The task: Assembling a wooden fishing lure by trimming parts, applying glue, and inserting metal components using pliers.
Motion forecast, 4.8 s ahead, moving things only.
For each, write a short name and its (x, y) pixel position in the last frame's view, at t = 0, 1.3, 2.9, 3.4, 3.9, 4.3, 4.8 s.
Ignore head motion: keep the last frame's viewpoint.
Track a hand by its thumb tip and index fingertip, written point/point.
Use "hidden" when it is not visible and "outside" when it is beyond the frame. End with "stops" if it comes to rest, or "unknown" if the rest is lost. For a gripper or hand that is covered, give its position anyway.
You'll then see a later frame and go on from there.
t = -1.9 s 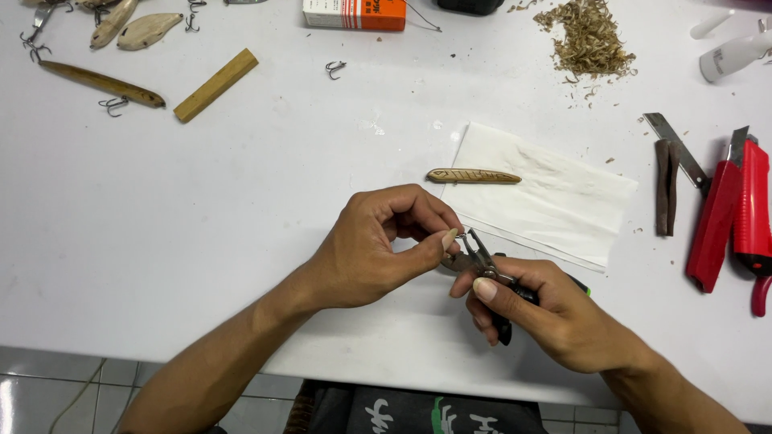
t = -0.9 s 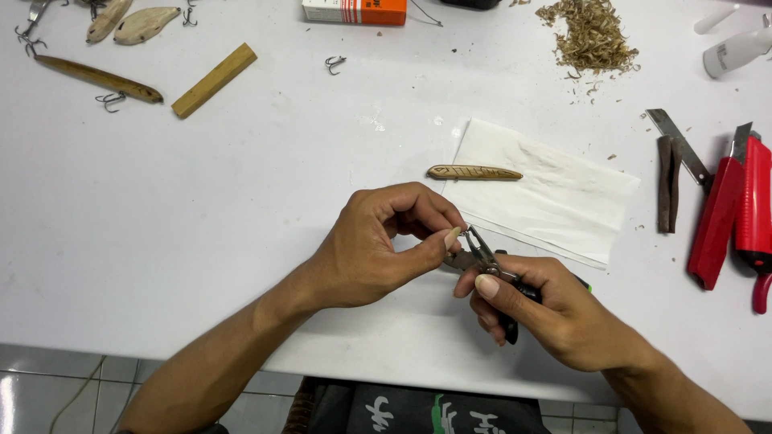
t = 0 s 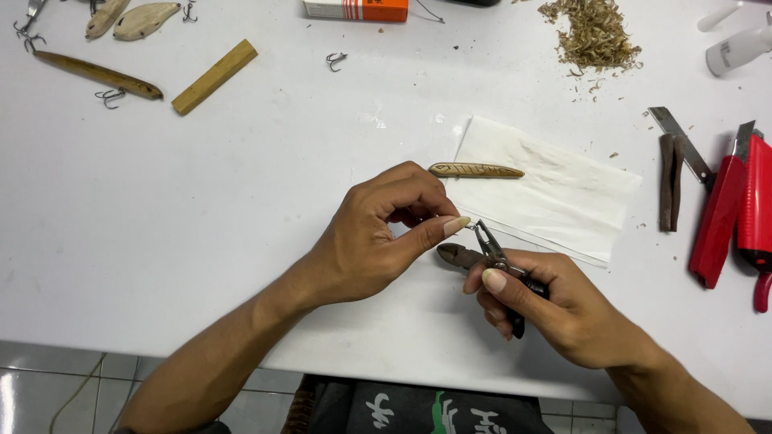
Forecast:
small black split-ring pliers: (502, 265) (503, 267) (599, 217) stops
red-handled needle-nose pliers: (764, 287) (764, 287) (764, 287) (661, 267) (566, 248) (495, 234) (481, 236)
small metal wire eyelet: (470, 227) (462, 232) (423, 181) (419, 185) (421, 187) (436, 181) (443, 191)
left hand: (458, 224)/(452, 227) (453, 221)/(450, 228) (422, 171)/(421, 177) (417, 173)/(419, 178) (418, 175)/(420, 180) (424, 181)/(424, 185) (429, 188)/(429, 193)
right hand: (488, 275)/(468, 300) (487, 269)/(490, 253) outside unknown

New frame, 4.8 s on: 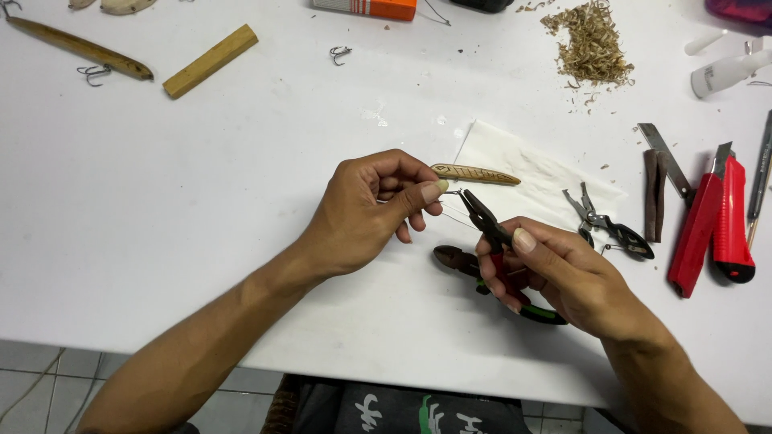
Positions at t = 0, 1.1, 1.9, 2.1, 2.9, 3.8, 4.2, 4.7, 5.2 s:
right hand: (516, 237)/(478, 255) (509, 234)/(482, 249) (501, 239)/(484, 247) (489, 235)/(497, 216) (509, 233)/(478, 256) (502, 236)/(482, 250) (497, 241)/(480, 246) (489, 237)/(497, 217) (507, 234)/(477, 256)

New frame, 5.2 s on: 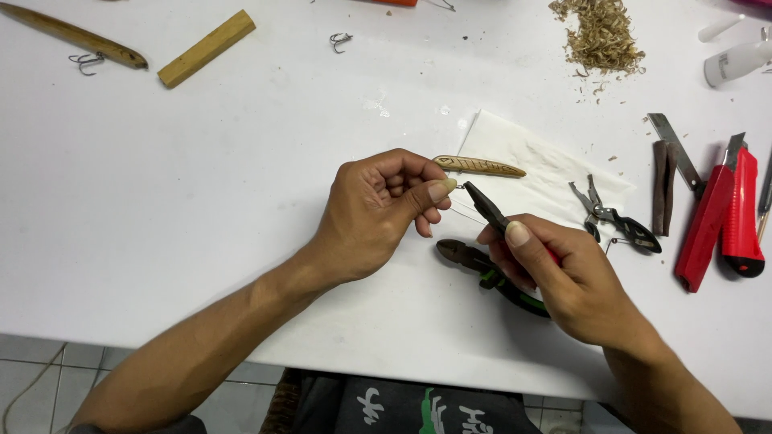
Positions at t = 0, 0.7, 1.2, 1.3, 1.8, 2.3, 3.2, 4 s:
right hand: (513, 229)/(481, 251) (511, 231)/(480, 243) (512, 229)/(480, 249) (514, 227)/(476, 247) (501, 234)/(481, 235) (494, 232)/(506, 212) (501, 236)/(497, 229) (513, 232)/(483, 262)

